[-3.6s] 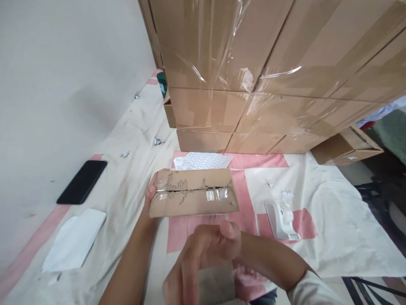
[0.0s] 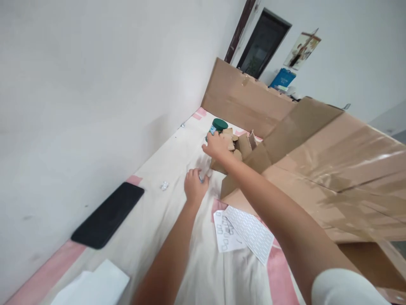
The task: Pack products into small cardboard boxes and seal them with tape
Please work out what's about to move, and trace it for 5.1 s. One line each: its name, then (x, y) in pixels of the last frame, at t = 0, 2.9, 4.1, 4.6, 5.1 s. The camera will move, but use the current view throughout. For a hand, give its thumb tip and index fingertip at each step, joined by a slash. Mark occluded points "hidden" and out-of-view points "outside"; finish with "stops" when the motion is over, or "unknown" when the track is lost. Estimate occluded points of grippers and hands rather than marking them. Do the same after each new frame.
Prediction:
long cardboard box with torn flaps: (232, 154) outside outside outside outside
green bottle: (218, 129) (325, 304) outside outside outside
left hand: (204, 177)/(202, 172) outside/(341, 286) outside outside outside
right hand: (205, 144)/(209, 138) outside outside outside outside

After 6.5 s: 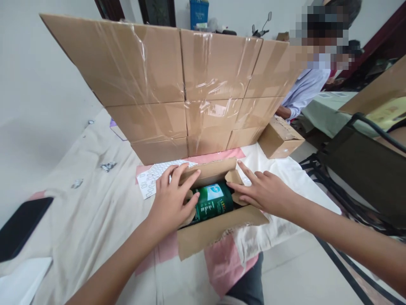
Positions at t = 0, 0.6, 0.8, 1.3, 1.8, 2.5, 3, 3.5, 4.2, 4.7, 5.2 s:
long cardboard box with torn flaps: (214, 206) (211, 199) (212, 193) (204, 197) stops
left hand: (194, 190)/(198, 174) (182, 208)/(196, 187) (212, 224)/(215, 199) (253, 247)/(254, 235) (256, 226)/(264, 213) (260, 232)/(262, 210) (258, 235)/(262, 211) (264, 238)/(261, 210) (261, 233)/(260, 210) stops
right hand: (240, 195)/(227, 184) (240, 196)/(250, 166) (238, 188)/(246, 167) (263, 199)/(255, 198) (252, 197)/(250, 197) (261, 212)/(267, 216) (262, 226)/(282, 238) (260, 232)/(273, 247) (264, 231)/(268, 253) stops

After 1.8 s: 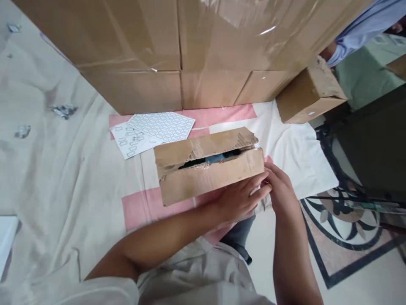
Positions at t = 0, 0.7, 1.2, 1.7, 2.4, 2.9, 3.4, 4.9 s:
strip of clear tape: hidden hidden (263, 206) (262, 208) (264, 207) (265, 205) (264, 205) (256, 212)
left hand: (257, 197)/(271, 186) (260, 202)/(270, 184) (256, 203)/(269, 184) (263, 207)/(267, 183) (261, 202)/(267, 183) (262, 202)/(268, 184) (261, 203)/(268, 184) (261, 207)/(271, 193)
right hand: (260, 168)/(256, 166) (268, 186)/(274, 190) (267, 201)/(285, 212) (261, 203)/(269, 215) (266, 203)/(263, 219) (268, 204)/(262, 218) (267, 203)/(262, 217) (261, 213)/(254, 224)

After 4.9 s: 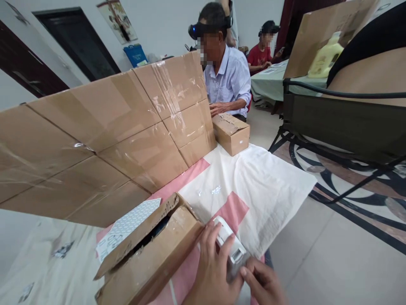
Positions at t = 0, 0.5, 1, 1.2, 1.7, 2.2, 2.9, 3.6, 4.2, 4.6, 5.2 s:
long cardboard box with torn flaps: (151, 254) (151, 254) (151, 254) (151, 254) (162, 249) (159, 249) (164, 245) (160, 249) (160, 250) (161, 250) (164, 248)
strip of clear tape: (242, 269) (218, 284) outside (158, 294) (175, 216) (169, 216) (175, 220) (180, 209) (183, 209) stops
right hand: (241, 268)/(252, 288) outside (222, 246)/(212, 240) (184, 221)/(176, 190) (184, 201)/(173, 204) (182, 198)/(174, 200) (184, 216)/(172, 190) (184, 214)/(171, 190) stops

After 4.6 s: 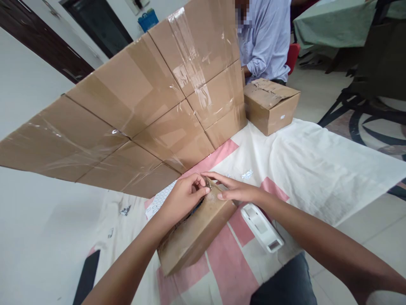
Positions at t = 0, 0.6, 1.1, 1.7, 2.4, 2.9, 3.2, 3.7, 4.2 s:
long cardboard box with torn flaps: (195, 229) (199, 228) (195, 223) (219, 198) (220, 203) (215, 207) (215, 206) (213, 208) (194, 225)
strip of clear tape: (213, 191) (213, 191) (212, 195) (237, 173) (244, 177) (242, 180) (243, 180) (242, 181) (228, 190)
partly used sheet of label stickers: (152, 209) (152, 209) (152, 209) (152, 209) (154, 216) (155, 215) (154, 214) (154, 216) (146, 220)
left hand: (207, 189)/(204, 190) (203, 187)/(197, 183) (154, 198)/(152, 200) (159, 222)/(155, 216) (155, 228)/(158, 228) (153, 228)/(158, 223) (151, 230)/(158, 225) (150, 232)/(156, 224) (136, 225)/(139, 223)
right hand: (216, 198)/(202, 174) (216, 197)/(201, 175) (222, 174)/(210, 163) (232, 167)/(231, 162) (234, 167)/(231, 163) (230, 168)/(230, 163) (229, 165)/(231, 163) (228, 165)/(231, 164) (229, 161)/(232, 164)

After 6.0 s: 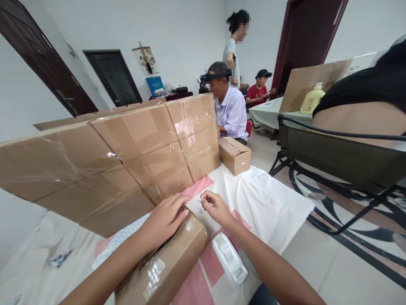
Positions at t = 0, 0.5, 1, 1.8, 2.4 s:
long cardboard box with torn flaps: (164, 261) (158, 256) (156, 258) (162, 247) (163, 245)
small white label sticker: (203, 200) (198, 202) (193, 210) (188, 227) (186, 226)
left hand: (187, 209)/(191, 204) (173, 253)/(176, 221) (171, 266)/(174, 230) (167, 265)/(173, 231) (166, 267)/(173, 232)
right hand: (200, 201)/(203, 204) (197, 201)/(199, 207) (191, 209)/(196, 215) (193, 230)/(186, 232) (195, 230)/(187, 235)

